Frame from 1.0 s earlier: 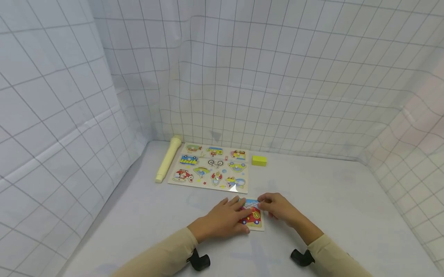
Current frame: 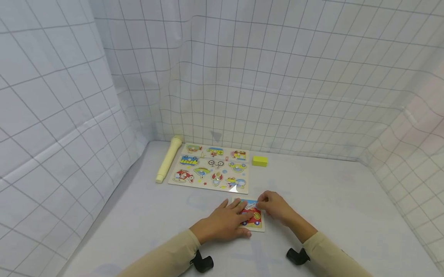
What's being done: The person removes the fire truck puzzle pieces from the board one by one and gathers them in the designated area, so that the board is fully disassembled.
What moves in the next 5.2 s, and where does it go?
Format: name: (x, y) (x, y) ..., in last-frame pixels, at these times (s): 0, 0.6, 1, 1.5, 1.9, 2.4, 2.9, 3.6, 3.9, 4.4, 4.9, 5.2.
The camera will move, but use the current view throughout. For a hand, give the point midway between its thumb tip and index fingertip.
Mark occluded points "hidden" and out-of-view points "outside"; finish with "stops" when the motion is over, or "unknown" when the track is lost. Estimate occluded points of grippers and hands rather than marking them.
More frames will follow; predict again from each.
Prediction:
blue sky and ladder corner puzzle piece: (256, 205) (256, 205) (256, 205) (256, 203) (256, 203) (256, 202) (256, 201) (287, 197) (306, 198) stops
right hand: (251, 204) (250, 204) (251, 202) (251, 200) (250, 199) (250, 198) (251, 198) (283, 193) (301, 196) (303, 197) (299, 193) (276, 196)

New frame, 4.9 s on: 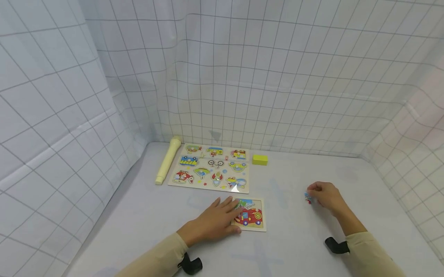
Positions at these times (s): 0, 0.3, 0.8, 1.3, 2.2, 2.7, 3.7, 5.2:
red puzzle piece with yellow hose reel: (257, 215) (257, 215) (257, 215) (257, 214) (288, 207) (315, 209) (311, 208) (310, 208)
right hand: (300, 192) (277, 196) (252, 209) (251, 210) (284, 204) (310, 205) (305, 203) (250, 219)

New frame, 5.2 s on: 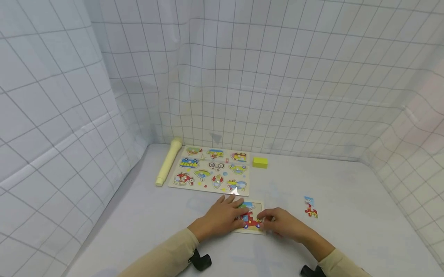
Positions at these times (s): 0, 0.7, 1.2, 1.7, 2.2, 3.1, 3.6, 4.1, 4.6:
red rear wheel corner puzzle piece: (258, 225) (258, 225) (274, 226) (308, 224) (318, 230) stops
right hand: (250, 222) (251, 219) (267, 219) (302, 218) (310, 223) (299, 208) (264, 200) (247, 205) (246, 208)

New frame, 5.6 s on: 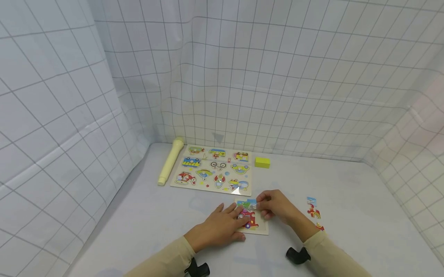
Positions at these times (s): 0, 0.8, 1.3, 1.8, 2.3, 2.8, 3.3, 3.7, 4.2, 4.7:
blue and green ladder edge puzzle piece: (252, 204) (297, 183) (296, 197) stops
red puzzle piece with blue cab window: (251, 216) (251, 216) (251, 216) (251, 216) (251, 216) (251, 216) (251, 216) (251, 217) (250, 216) (260, 209)
right hand: (249, 203) (294, 183) (294, 197) (294, 198) (290, 193) (265, 197) (247, 211) (246, 213) (245, 211) (256, 204)

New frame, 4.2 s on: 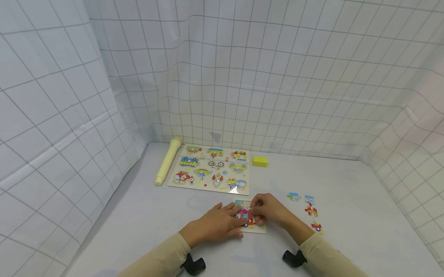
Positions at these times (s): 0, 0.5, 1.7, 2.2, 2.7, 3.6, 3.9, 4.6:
red puzzle piece with blue cab window: (248, 215) (258, 207) (297, 208) stops
left hand: (239, 229) (238, 229) (239, 229) (238, 228) (235, 226) (235, 214) stops
right hand: (243, 210) (253, 203) (292, 203) (292, 203) (280, 201) (244, 219) stops

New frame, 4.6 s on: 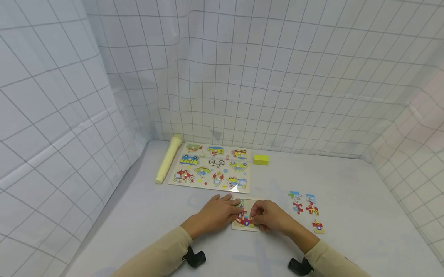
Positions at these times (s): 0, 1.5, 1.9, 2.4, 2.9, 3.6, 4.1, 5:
red front wheel edge puzzle piece: (248, 222) (301, 220) stops
green tree corner puzzle piece: (241, 203) (241, 203) (241, 203) (241, 203) (241, 203) (241, 203) (239, 203) (281, 190)
left hand: (235, 213) (234, 213) (234, 213) (231, 219) (233, 227) unknown
right hand: (244, 219) (296, 216) (290, 205) (265, 197) (240, 203) (235, 206) (235, 204) (277, 191)

